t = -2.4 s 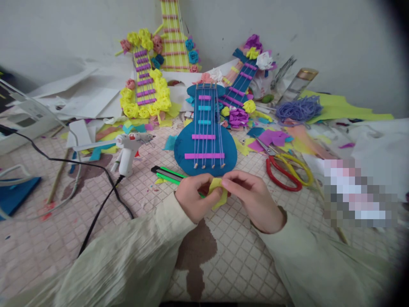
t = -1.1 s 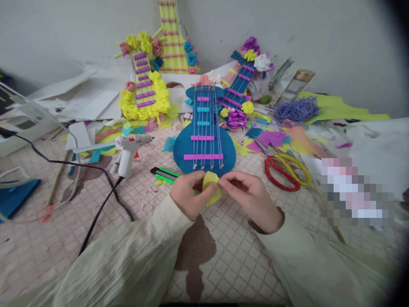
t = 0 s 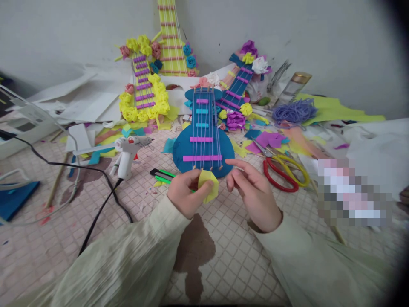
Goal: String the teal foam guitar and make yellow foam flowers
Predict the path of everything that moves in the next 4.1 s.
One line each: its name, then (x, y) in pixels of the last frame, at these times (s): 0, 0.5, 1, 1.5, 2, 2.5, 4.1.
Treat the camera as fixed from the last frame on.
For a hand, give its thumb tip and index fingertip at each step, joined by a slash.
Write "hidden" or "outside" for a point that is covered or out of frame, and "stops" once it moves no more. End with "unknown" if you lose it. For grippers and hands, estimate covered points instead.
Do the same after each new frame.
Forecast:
small yellow foam piece: (208, 186) (210, 186) (210, 187) (209, 186) (209, 186) (210, 186) (215, 191)
left hand: (213, 182)/(210, 189) (214, 182)/(211, 190) (215, 183)/(212, 189) (215, 181)/(212, 188) (214, 181)/(211, 188) (215, 182)/(211, 189) (224, 187)/(218, 189)
right hand: (234, 170)/(226, 163) (231, 173)/(229, 164) (228, 176)/(226, 162) (232, 171)/(232, 159) (251, 161)/(241, 178) (238, 167)/(235, 155) unknown

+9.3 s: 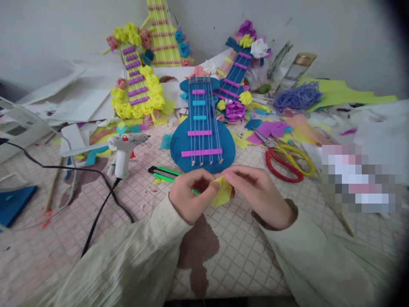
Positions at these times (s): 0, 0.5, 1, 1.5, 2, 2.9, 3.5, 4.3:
small yellow foam piece: (222, 192) (223, 194) (224, 193) (223, 195) (224, 199) (224, 196) (226, 189) (227, 224)
left hand: (220, 183)/(218, 190) (222, 185)/(219, 193) (222, 185)/(219, 192) (221, 186)/(219, 193) (222, 185)/(219, 193) (216, 182)/(216, 188) (220, 182)/(218, 189) (230, 214)/(226, 220)
right hand: (223, 176)/(221, 183) (219, 180)/(220, 185) (222, 178)/(220, 183) (220, 179)/(219, 184) (220, 179)/(219, 184) (223, 177)/(221, 182) (229, 169)/(226, 176) (248, 225)/(238, 231)

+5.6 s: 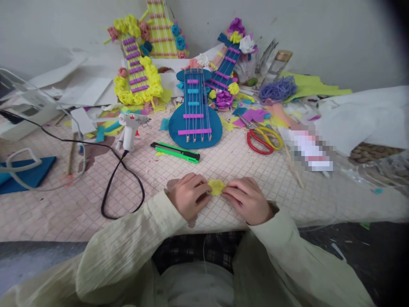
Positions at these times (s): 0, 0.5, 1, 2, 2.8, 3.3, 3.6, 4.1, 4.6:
right hand: (224, 193)/(223, 194) (224, 192)/(222, 192) (224, 192)/(221, 192) (223, 187)/(223, 192) (222, 187)/(224, 192) (225, 197)/(214, 194) (227, 198)/(214, 194) (235, 197)/(223, 197) (228, 186)/(221, 180)

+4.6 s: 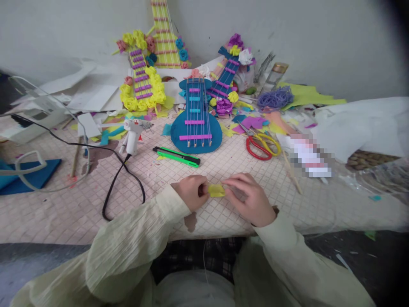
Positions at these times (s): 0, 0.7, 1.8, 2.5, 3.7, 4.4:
small yellow foam piece: (216, 190) (218, 199) (225, 179) (217, 182) stops
left hand: (206, 195)/(204, 195) (202, 190)/(205, 185) (223, 182)/(221, 181) (213, 177)/(216, 175) (210, 191)/(211, 187) (211, 189)/(210, 189)
right hand: (227, 191)/(220, 184) (214, 193)/(214, 192) (228, 172)/(230, 174) (226, 182)/(222, 186) (224, 187)/(222, 188) (223, 187)/(223, 188)

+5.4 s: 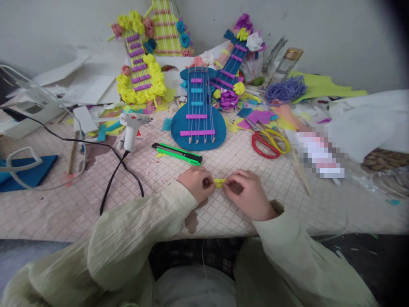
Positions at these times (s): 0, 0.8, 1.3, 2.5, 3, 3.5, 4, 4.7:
small yellow foam piece: (219, 182) (219, 182) (220, 182) (214, 183) (218, 180) (220, 179) (220, 182) (218, 144)
left hand: (214, 184)/(211, 187) (213, 185)/(210, 185) (212, 185)/(209, 184) (212, 188)/(218, 184) (214, 182)/(215, 182) (211, 181)/(214, 179) (213, 184)/(214, 182) (215, 143)/(215, 144)
right hand: (225, 185)/(226, 188) (225, 185)/(227, 187) (227, 190)/(216, 190) (224, 186)/(220, 185) (223, 182)/(220, 181) (220, 180)/(220, 178) (219, 184)/(221, 181) (219, 143)/(218, 146)

